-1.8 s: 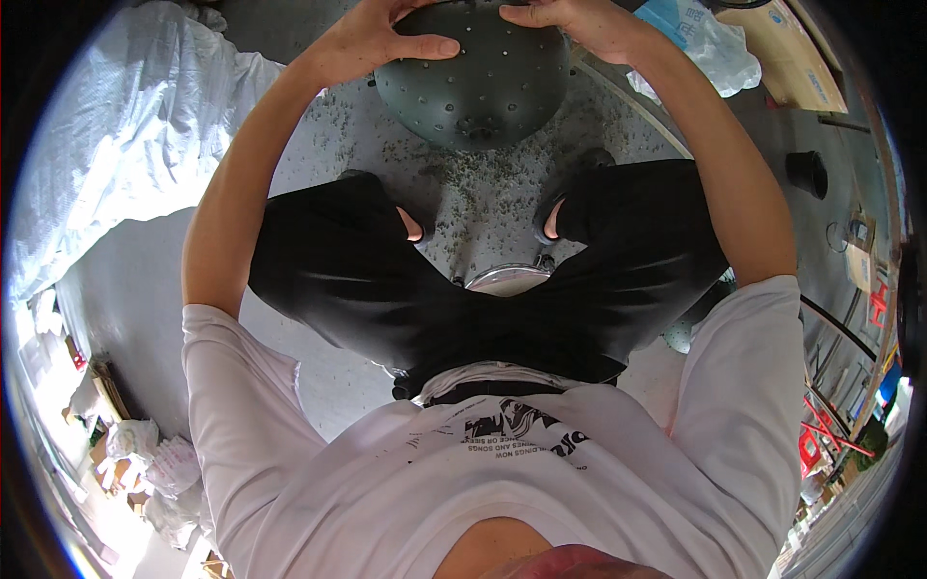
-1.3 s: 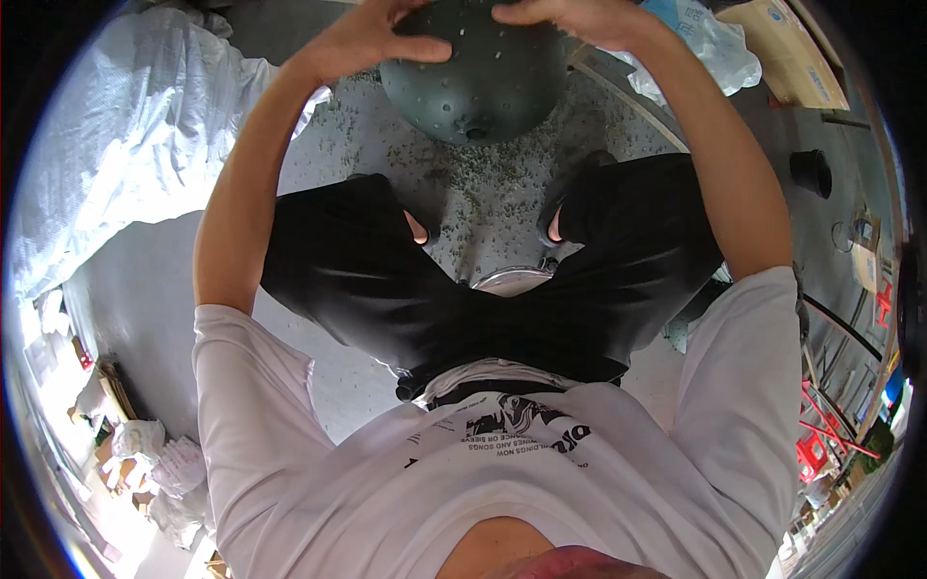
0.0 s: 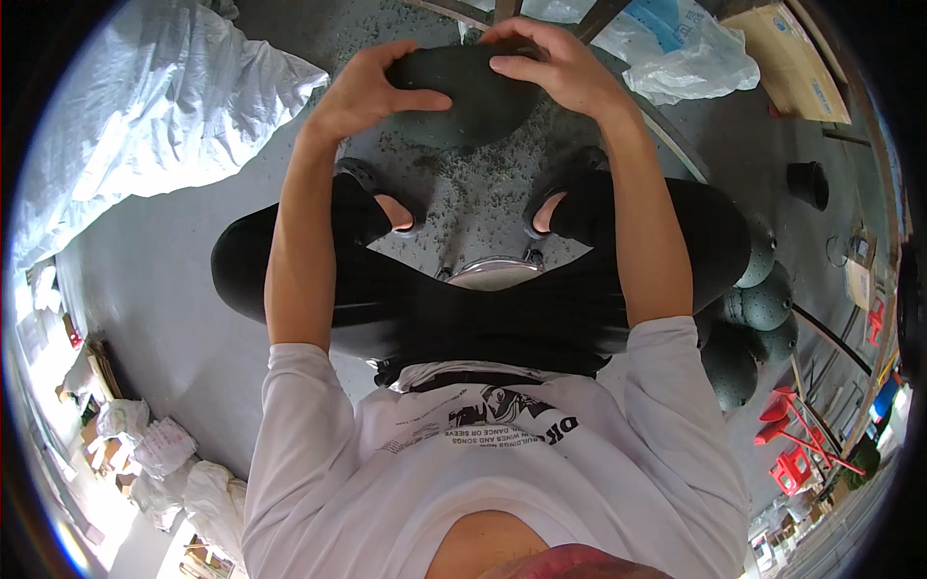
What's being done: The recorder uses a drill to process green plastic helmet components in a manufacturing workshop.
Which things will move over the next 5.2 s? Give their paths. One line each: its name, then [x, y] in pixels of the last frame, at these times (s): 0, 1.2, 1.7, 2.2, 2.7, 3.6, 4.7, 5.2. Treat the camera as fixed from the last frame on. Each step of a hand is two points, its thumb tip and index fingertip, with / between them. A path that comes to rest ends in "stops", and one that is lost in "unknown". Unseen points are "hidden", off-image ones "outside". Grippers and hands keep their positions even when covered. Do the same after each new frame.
dark green perforated plastic dome shell: [463, 96] [467, 97] [466, 95] [467, 93] [467, 97] [466, 81] [457, 52] [458, 60]
left hand: [448, 102]/[433, 65] [441, 46]/[414, 17] [117, 405]/[166, 154] [201, 422]/[221, 160] [218, 263]/[235, 33] [170, 282]/outside [444, 55]/[445, 14] [451, 34]/outside
right hand: [490, 65]/[485, 41] [481, 46]/[487, 51] [481, 46]/[486, 50] [477, 52]/[488, 55] [477, 57]/[491, 62] [480, 44]/[494, 54] [492, 14]/[491, 22] [484, 3]/[488, 18]

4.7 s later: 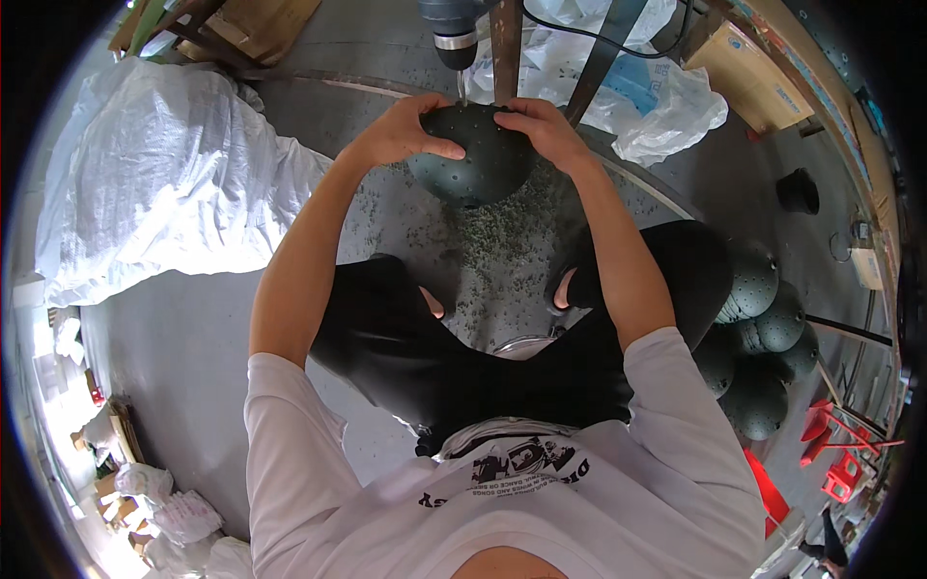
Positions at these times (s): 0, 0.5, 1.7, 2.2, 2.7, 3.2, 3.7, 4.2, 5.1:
dark green perforated plastic dome shell: [471, 153] [472, 161] [469, 163] [481, 178] [477, 179] [481, 171] [478, 167] stops
left hand: [461, 157]/[456, 118] [464, 138]/[448, 97] [457, 119]/[425, 98] [466, 175]/[447, 124] [454, 200]/[443, 164] [465, 172]/[441, 146] [460, 167]/[435, 131] [461, 159]/[440, 131] [452, 130]/[420, 112]
right hand: [494, 115]/[494, 122] [486, 107]/[491, 119] [483, 93]/[485, 102] [477, 139]/[483, 145] [504, 114]/[500, 124] [509, 106]/[502, 115] [500, 110]/[500, 118] [492, 111]/[502, 131] [493, 93]/[499, 110]

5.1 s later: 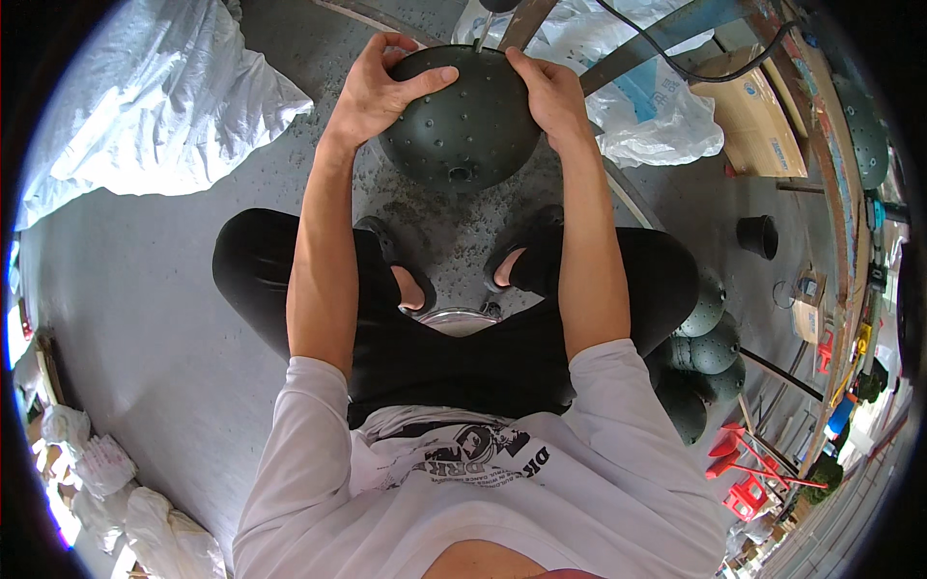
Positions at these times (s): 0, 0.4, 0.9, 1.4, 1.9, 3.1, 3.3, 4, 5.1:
dark green perforated plastic dome shell: [459, 119] [458, 115] [473, 96] [467, 128] [484, 143] [488, 134] [486, 126] [501, 120] [472, 128]
left hand: [452, 75]/[418, 47] [446, 71]/[400, 61] [454, 46]/[411, 32] [454, 109]/[440, 78] [471, 143]/[459, 119] [469, 102]/[456, 100] [456, 89]/[448, 94] [419, 93]/[440, 75] [415, 89]/[419, 75]
right hand: [508, 50]/[503, 70] [512, 47]/[505, 71] [535, 23]/[524, 43] [507, 74]/[502, 91] [543, 71]/[521, 86] [570, 63]/[533, 73] [542, 77]/[527, 87] [568, 70]/[560, 82] [533, 94]/[525, 83]

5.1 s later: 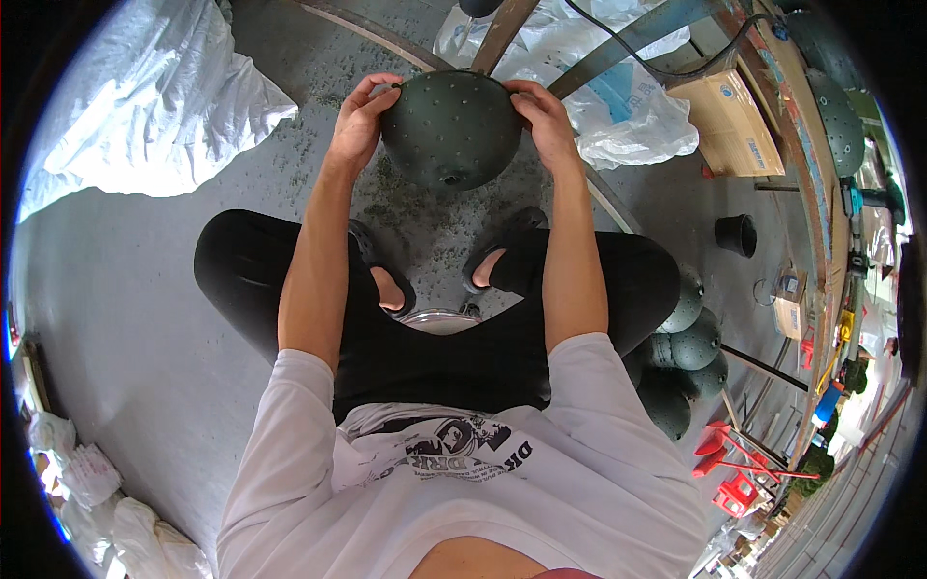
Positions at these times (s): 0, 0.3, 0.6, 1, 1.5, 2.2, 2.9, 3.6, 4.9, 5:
dark green perforated plastic dome shell: [450, 129] [452, 125] [450, 121] [444, 120] [442, 119] [444, 120] [442, 119] [441, 119] [445, 111] [444, 111]
left hand: [396, 91]/[401, 78] [403, 82]/[406, 72] [436, 104]/[418, 62] [425, 94]/[411, 58] [427, 91]/[410, 56] [427, 89]/[411, 55] [427, 85]/[411, 54] [430, 84]/[410, 55] [429, 77]/[413, 45] [428, 86]/[411, 49]
right hand: [509, 96]/[502, 86] [494, 93]/[496, 74] [491, 82]/[494, 66] [492, 76]/[491, 64] [493, 73]/[492, 61] [496, 71]/[494, 60] [499, 70]/[492, 61] [498, 69]/[494, 62] [501, 61]/[498, 51] [496, 67]/[493, 55]

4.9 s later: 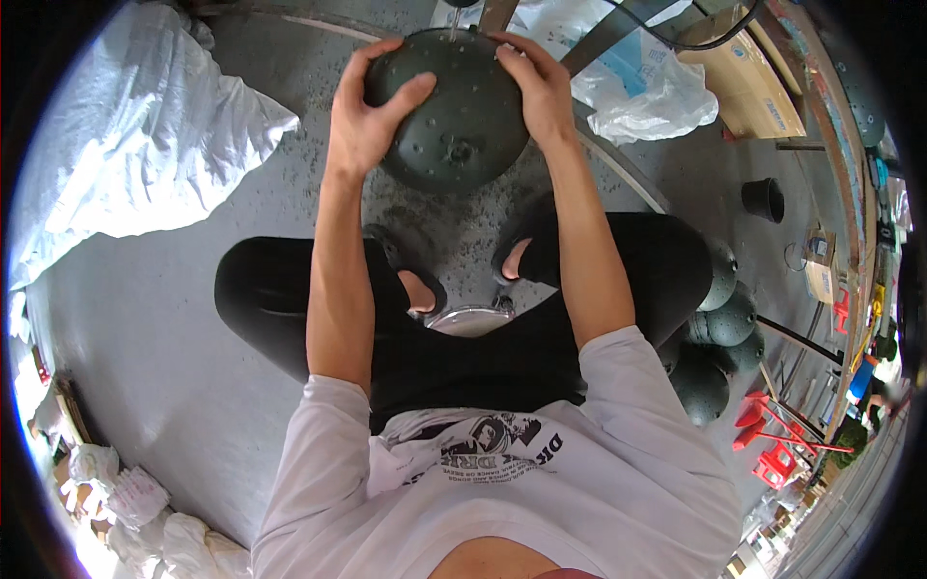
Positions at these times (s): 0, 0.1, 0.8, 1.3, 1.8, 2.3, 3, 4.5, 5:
dark green perforated plastic dome shell: [449, 110] [448, 110] [455, 148] [450, 129] [449, 130] [455, 126] [453, 121] [452, 113] [453, 110]
left hand: [424, 78]/[402, 45] [425, 86]/[400, 49] [417, 92]/[418, 96] [397, 101]/[409, 107] [401, 101]/[413, 106] [395, 99]/[409, 104] [392, 92]/[385, 73] [457, 105]/[406, 49] [450, 91]/[408, 44]
right hand: [501, 48]/[496, 37] [496, 55]/[491, 42] [476, 98]/[464, 84] [528, 83]/[510, 76] [515, 94]/[493, 93] [526, 86]/[513, 87] [495, 76]/[498, 81] [485, 82]/[490, 46] [487, 67]/[487, 43]

